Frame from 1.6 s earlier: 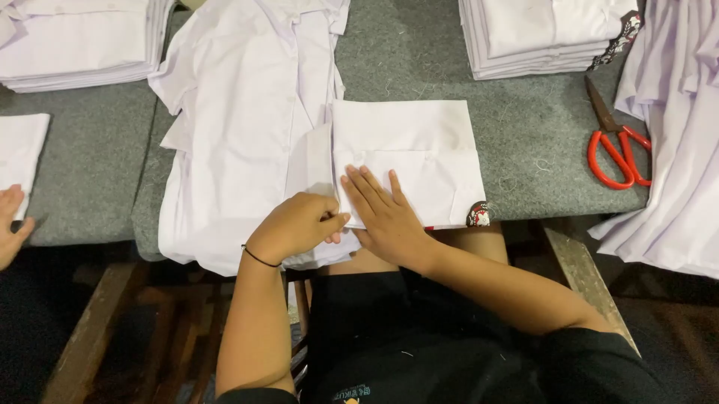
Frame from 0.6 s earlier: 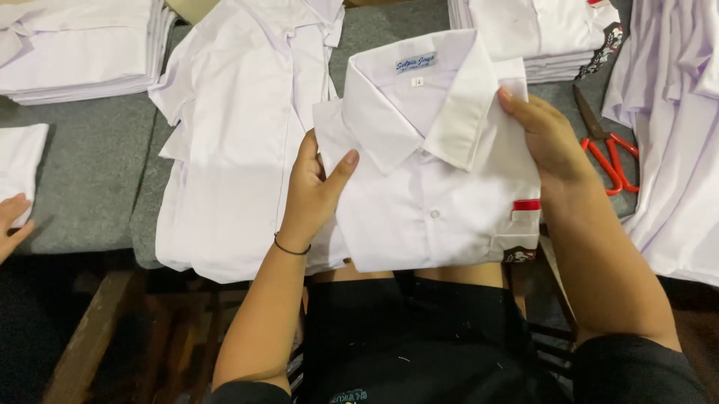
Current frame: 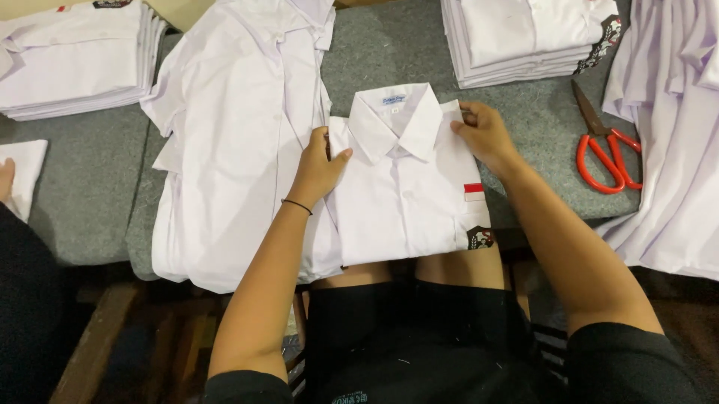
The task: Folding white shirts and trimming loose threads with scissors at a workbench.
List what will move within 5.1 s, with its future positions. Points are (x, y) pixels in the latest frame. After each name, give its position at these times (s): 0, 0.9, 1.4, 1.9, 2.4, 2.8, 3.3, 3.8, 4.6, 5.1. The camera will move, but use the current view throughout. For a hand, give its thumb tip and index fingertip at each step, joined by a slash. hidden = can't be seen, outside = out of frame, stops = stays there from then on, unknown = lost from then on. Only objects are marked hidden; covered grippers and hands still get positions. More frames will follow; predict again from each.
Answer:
folded white shirt: (406, 183) (403, 171) (399, 172) (401, 175) (400, 172) stops
left hand: (348, 150)/(330, 131) (426, 243)/(443, 199) (431, 243)/(447, 208) (408, 140)/(394, 126) (397, 121)/(394, 130) (409, 130)/(399, 133) (388, 116)/(389, 120) (397, 135)/(400, 129) (393, 137)/(395, 130) (383, 125)/(383, 128)
right hand: (449, 123)/(450, 107) (449, 176)/(446, 149) (402, 171)/(401, 127) (401, 167)/(412, 125) stops

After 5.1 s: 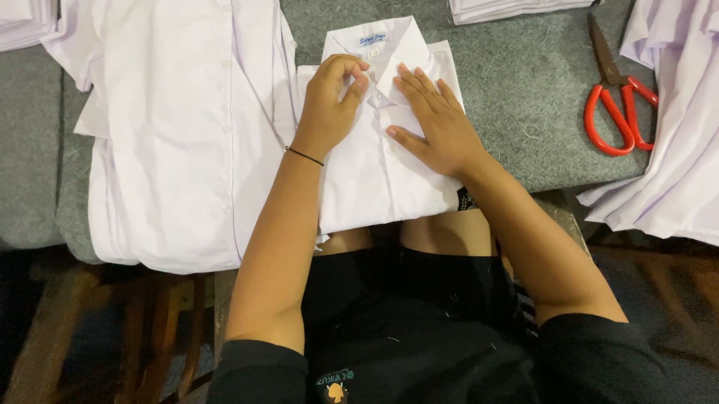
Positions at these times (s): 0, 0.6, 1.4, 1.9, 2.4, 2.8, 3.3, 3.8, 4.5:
folded white shirt: (380, 131) (379, 130) (380, 131) (380, 130) (381, 130) (386, 133) (389, 134) (391, 133) (392, 139)
left hand: (362, 78)/(362, 81) (352, 66)/(351, 77) (361, 81)/(368, 84) (384, 88)/(377, 92) (385, 90)/(382, 61) (384, 92)/(386, 67) (387, 81)/(386, 61) (384, 74)/(382, 87) (358, 29)/(356, 28)
right hand: (392, 129)/(397, 79) (391, 128)/(396, 79) (391, 130)/(395, 81) (390, 129)/(394, 80) (406, 103)/(410, 69) (405, 53)/(399, 55) (401, 32)/(406, 41) (388, 26)/(408, 44) (391, 20)/(392, 20)

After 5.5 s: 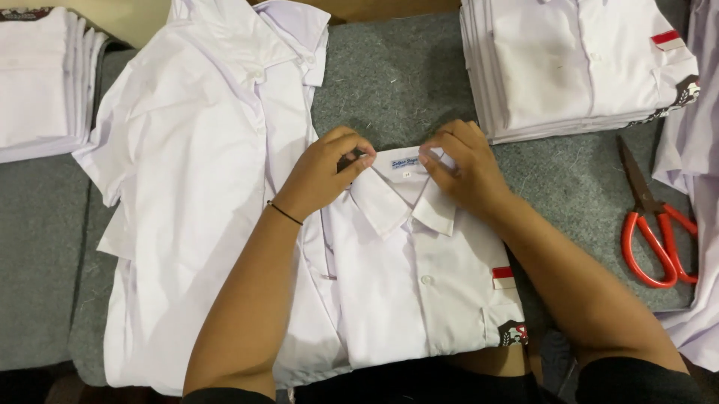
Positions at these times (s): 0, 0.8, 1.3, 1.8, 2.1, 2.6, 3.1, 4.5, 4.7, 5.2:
folded white shirt: (424, 263) (417, 260) (418, 259) (416, 260) (417, 259) (416, 260) (408, 259) (418, 259) (407, 264) (415, 265)
left hand: (371, 161)/(372, 154) (343, 148)/(335, 156) (333, 162)/(328, 158) (323, 166)/(327, 166) (337, 217)/(331, 186) (346, 197)/(334, 189) (359, 219)/(347, 180) (364, 220)/(347, 184) (365, 219)/(345, 184) (358, 215)/(346, 186)
right hand: (422, 153)/(423, 150) (399, 190)/(398, 186) (401, 191)/(400, 187) (400, 190)/(397, 185) (399, 192)/(396, 187) (400, 191)/(397, 187) (365, 326)/(332, 262) outside/(341, 400) (373, 319)/(335, 262) outside/(349, 357)

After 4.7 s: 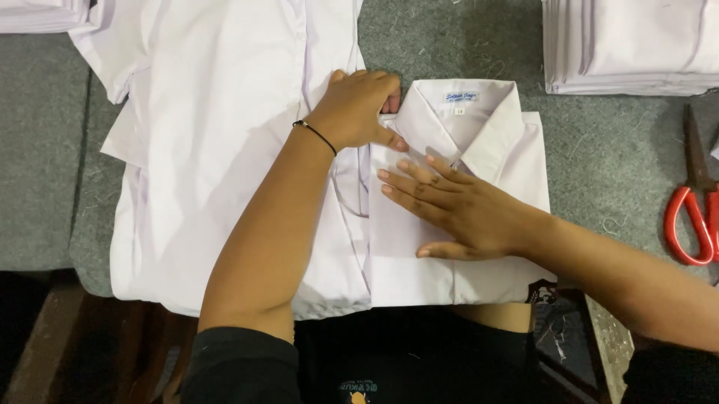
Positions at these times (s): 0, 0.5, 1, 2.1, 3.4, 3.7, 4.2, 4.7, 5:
folded white shirt: (458, 202) (471, 204) (472, 203) (469, 163) stops
left hand: (407, 154)/(390, 112) (401, 148)/(392, 114) (407, 144)/(396, 114) (472, 148)/(499, 112) (504, 306)/(536, 245) (500, 306)/(534, 246) (483, 291)/(514, 257) (482, 293)/(531, 253) (477, 299)/(533, 254)
right hand: (418, 255)/(384, 190) (438, 363)/(385, 290) (537, 131)/(552, 105) (520, 229)/(486, 193) (528, 147)/(506, 119) (523, 121)/(506, 96) (514, 270)/(480, 236) (501, 215)/(473, 177) (485, 180)/(469, 145)

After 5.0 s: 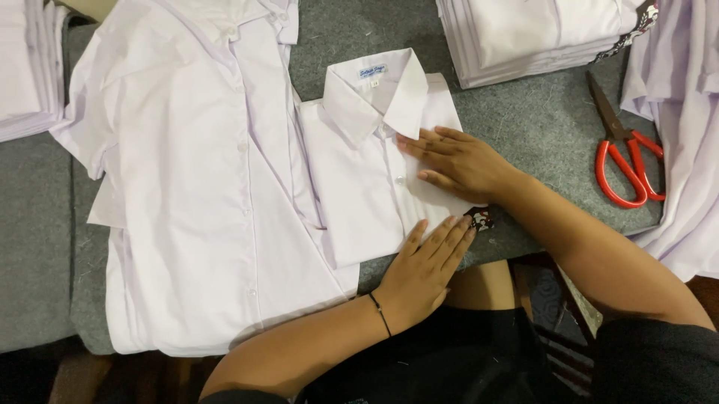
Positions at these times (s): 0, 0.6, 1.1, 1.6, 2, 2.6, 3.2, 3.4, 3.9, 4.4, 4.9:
left hand: (445, 284)/(474, 230) (452, 290)/(454, 234) (449, 297)/(454, 232) (444, 302)/(439, 248) (403, 233)/(397, 194) (397, 256)/(380, 207) (406, 215)/(395, 172) (411, 219)/(388, 171) (392, 212)/(346, 166) (379, 161)/(332, 123) (369, 147)/(319, 109)
right hand: (418, 176)/(400, 149) (428, 219)/(404, 183) (404, 179)/(384, 147) (404, 204)/(380, 179) (396, 234)/(393, 185) (430, 243)/(429, 193) (428, 206)/(430, 154) (411, 208)/(410, 160) (438, 188)/(455, 139) (420, 133)/(417, 101) (421, 130)/(428, 91)

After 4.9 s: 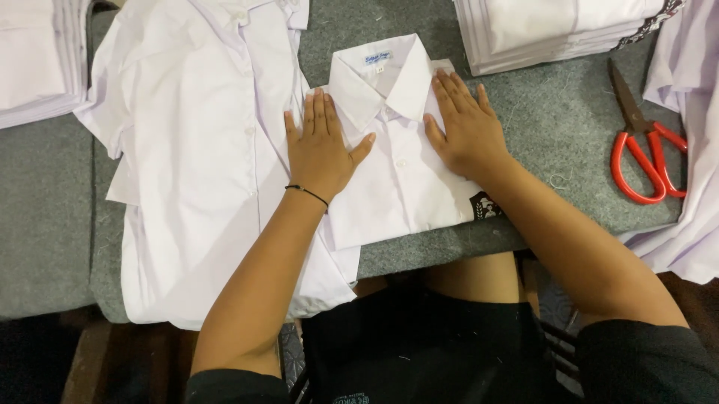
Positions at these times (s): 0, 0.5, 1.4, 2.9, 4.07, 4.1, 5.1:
left hand: (373, 134)/(325, 96) (393, 111)/(348, 68) (379, 115)/(317, 82) (402, 221)/(380, 173) (402, 221)/(389, 174) (401, 222)/(387, 174) (432, 290)/(446, 281)
right hand: (426, 118)/(436, 79) (392, 107)/(407, 55) (407, 111)/(436, 50) (417, 209)/(413, 162) (405, 213)/(396, 174) (408, 214)/(399, 173) (487, 189)/(502, 151)

